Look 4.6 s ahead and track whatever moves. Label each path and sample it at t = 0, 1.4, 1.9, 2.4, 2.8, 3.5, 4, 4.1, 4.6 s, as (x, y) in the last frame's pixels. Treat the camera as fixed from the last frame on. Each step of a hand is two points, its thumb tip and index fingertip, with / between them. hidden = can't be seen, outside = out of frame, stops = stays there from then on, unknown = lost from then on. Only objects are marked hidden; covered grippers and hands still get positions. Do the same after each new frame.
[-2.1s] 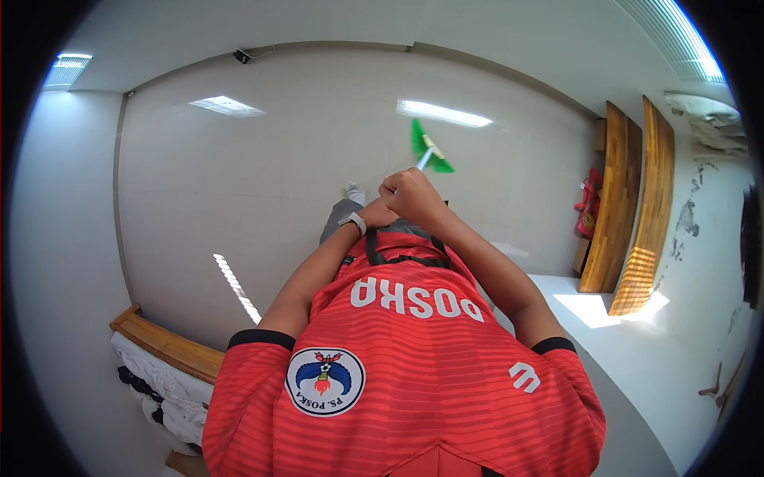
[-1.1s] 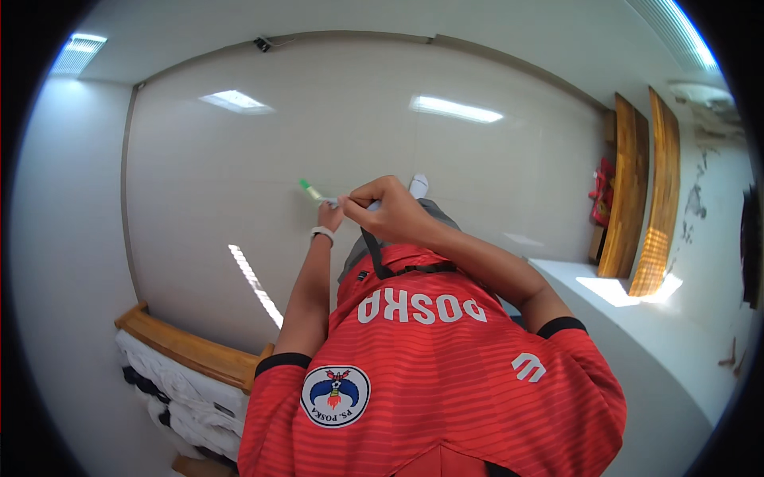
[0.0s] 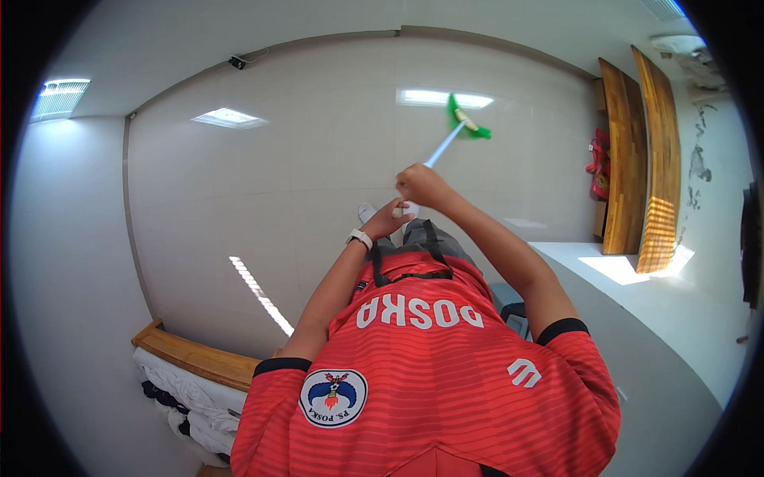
green broom with light blue handle: (444, 145) (327, 247) (398, 211) (470, 153) (414, 201) (341, 241) (427, 193) (436, 191) (402, 263)
left hand: (413, 217)/(407, 203) (353, 247)/(339, 242) (405, 244)/(401, 225) (411, 249)/(404, 230) (408, 239)/(393, 215) (374, 249)/(367, 227) (399, 263)/(398, 244) (398, 261)/(396, 244) (433, 261)/(427, 237)
right hand: (403, 185)/(407, 187) (341, 275)/(355, 276) (376, 273)/(382, 271) (430, 196)/(437, 193) (427, 188)/(441, 206) (337, 273)/(345, 270) (379, 228)/(386, 227) (386, 223)/(395, 224) (424, 278)/(438, 288)

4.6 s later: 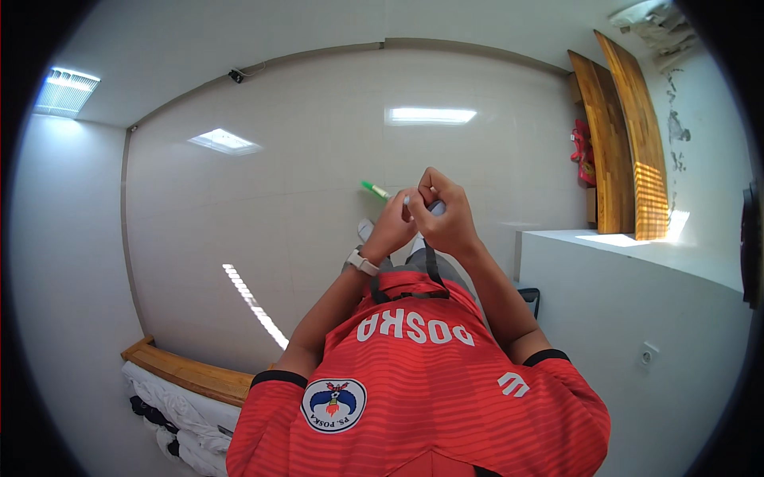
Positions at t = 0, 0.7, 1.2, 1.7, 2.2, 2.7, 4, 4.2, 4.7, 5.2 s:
green broom with light blue handle: (394, 199) (519, 278) (505, 281) (517, 209) (530, 271) (512, 262) (513, 261) (518, 242) (500, 129) (547, 155)
left hand: (426, 209)/(419, 190) (491, 271)/(491, 266) (503, 283)/(505, 280) (539, 248)/(523, 241) (525, 277)/(523, 272) (505, 270)/(505, 267) (510, 274)/(507, 273) (512, 254)/(507, 251) (506, 170)/(506, 171) (555, 206)/(555, 201)
right hand: (415, 188)/(432, 199) (484, 253)/(485, 271) (514, 272)/(506, 286) (564, 270)/(543, 277) (544, 257)/(536, 277) (520, 250)/(512, 267) (528, 234)/(519, 254) (535, 219)/(526, 233) (550, 154)/(542, 172) (608, 189)/(595, 209)

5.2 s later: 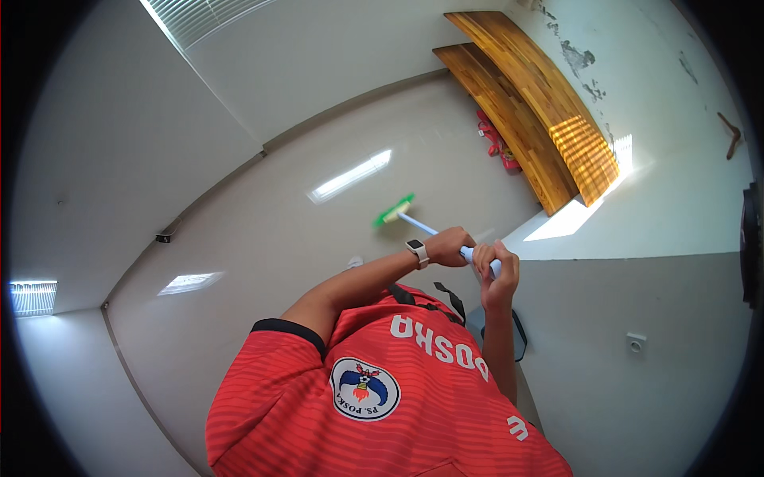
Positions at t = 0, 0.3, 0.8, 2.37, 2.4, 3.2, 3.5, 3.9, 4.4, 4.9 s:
green broom with light blue handle: (426, 228) (482, 285) (435, 236) (430, 193) (430, 191) (414, 142) (465, 192) (439, 212) (434, 196) (431, 186)
left hand: (467, 261)/(465, 255) (492, 293)/(492, 287) (466, 258)/(466, 256) (454, 229)/(457, 227) (453, 226)/(455, 225) (451, 188)/(453, 185) (471, 214)/(475, 213) (447, 228)/(454, 226) (443, 212)/(447, 211) (433, 200)/(438, 199)
right hand: (499, 244)/(492, 274) (490, 268)/(481, 285) (493, 248)/(483, 266) (458, 199)/(451, 211) (456, 197)/(449, 209) (478, 165)/(466, 181) (475, 156)/(473, 182) (438, 177)/(439, 191) (441, 171)/(439, 183) (441, 164)/(434, 174)

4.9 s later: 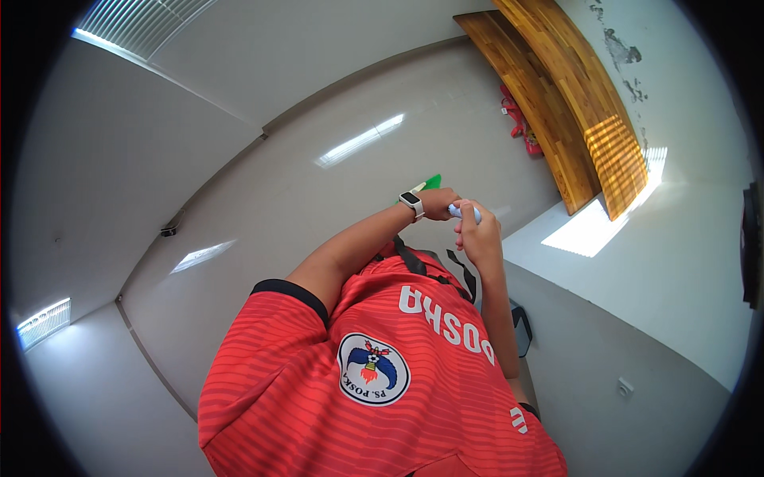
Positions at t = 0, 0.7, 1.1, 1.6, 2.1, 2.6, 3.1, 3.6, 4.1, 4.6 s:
green broom with light blue handle: (451, 209) (410, 167) (397, 128) (459, 196) (443, 233) (418, 130) (473, 173) (502, 196) (464, 144) (437, 74)
left hand: (452, 215)/(458, 213) (434, 189)/(432, 181) (426, 160)/(416, 150) (475, 201)/(454, 195) (460, 223)/(461, 217) (453, 154)/(434, 158) (496, 197)/(487, 195) (504, 217)/(505, 210) (474, 153)/(478, 146) (468, 111)/(462, 104)
right hand: (466, 203)/(456, 207) (447, 190)/(435, 190) (441, 188)/(428, 183) (478, 204)/(481, 201) (440, 207)/(445, 204) (454, 206)/(458, 196) (524, 193)/(509, 206) (500, 175)/(494, 188) (470, 111)/(473, 119) (476, 104)/(469, 101)

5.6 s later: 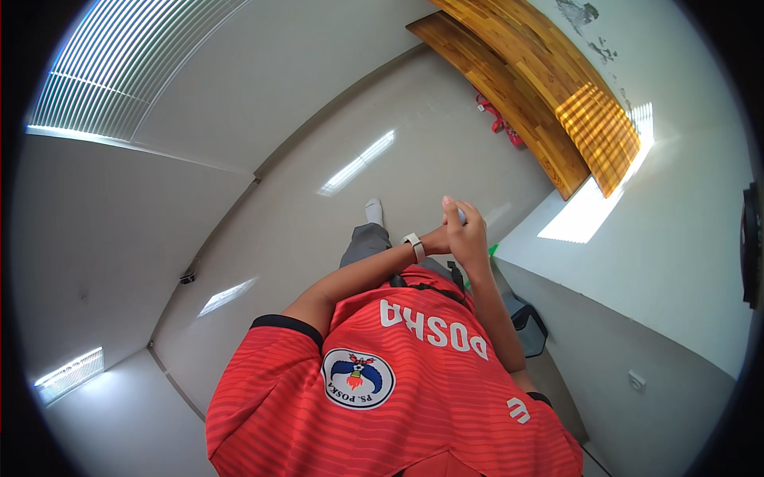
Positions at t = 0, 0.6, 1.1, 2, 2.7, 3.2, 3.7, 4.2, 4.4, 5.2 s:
green broom with light blue handle: (462, 219) (433, 194) (380, 119) (464, 228) (415, 169) (386, 120) (472, 232) (429, 201) (413, 181) (419, 191)
left hand: (477, 243)/(478, 234) (447, 208)/(449, 194) (409, 154)/(411, 146) (474, 241)/(478, 235) (434, 191)/(435, 186) (439, 145)/(429, 146) (482, 246)/(483, 240) (444, 217)/(446, 208) (425, 190)/(426, 183) (458, 223)/(455, 214)
right hand: (446, 200)/(451, 214) (418, 177)/(425, 186) (399, 162)/(394, 168) (446, 220)/(445, 226) (421, 155)/(419, 175) (456, 140)/(455, 173) (473, 209)/(464, 216) (428, 178)/(420, 194) (417, 154)/(404, 174) (434, 190)/(442, 220)

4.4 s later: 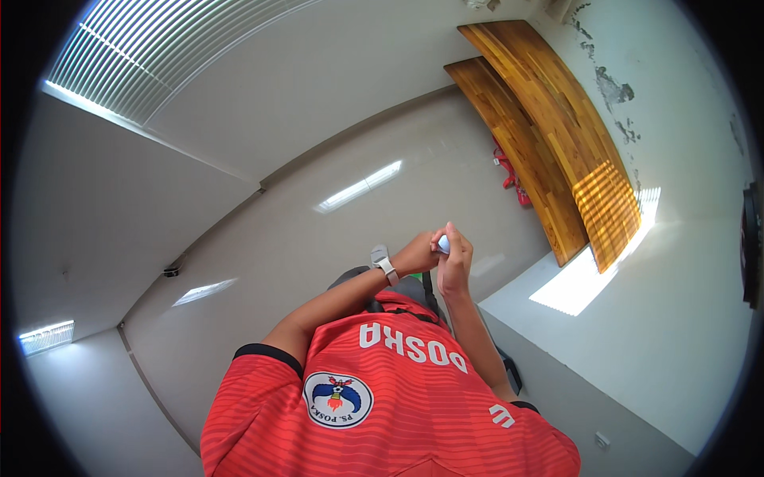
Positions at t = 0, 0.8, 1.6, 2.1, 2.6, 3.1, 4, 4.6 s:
green broom with light blue handle: (441, 247) (451, 265) (455, 353) (454, 279) (486, 343) (441, 299) (433, 282) (470, 331)
left hand: (447, 254)/(449, 247) (475, 295)/(473, 285) (471, 325)/(472, 316) (483, 306)/(477, 303) (487, 342)/(486, 336) (459, 317)/(463, 297) (462, 285)/(453, 280) (467, 350)/(472, 345)
right hand: (454, 225)/(437, 242) (474, 278)/(472, 303) (464, 311)/(459, 329) (495, 321)/(483, 341) (500, 344)/(485, 357) (447, 292)/(438, 307) (501, 317)/(489, 345) (463, 322)/(464, 337)

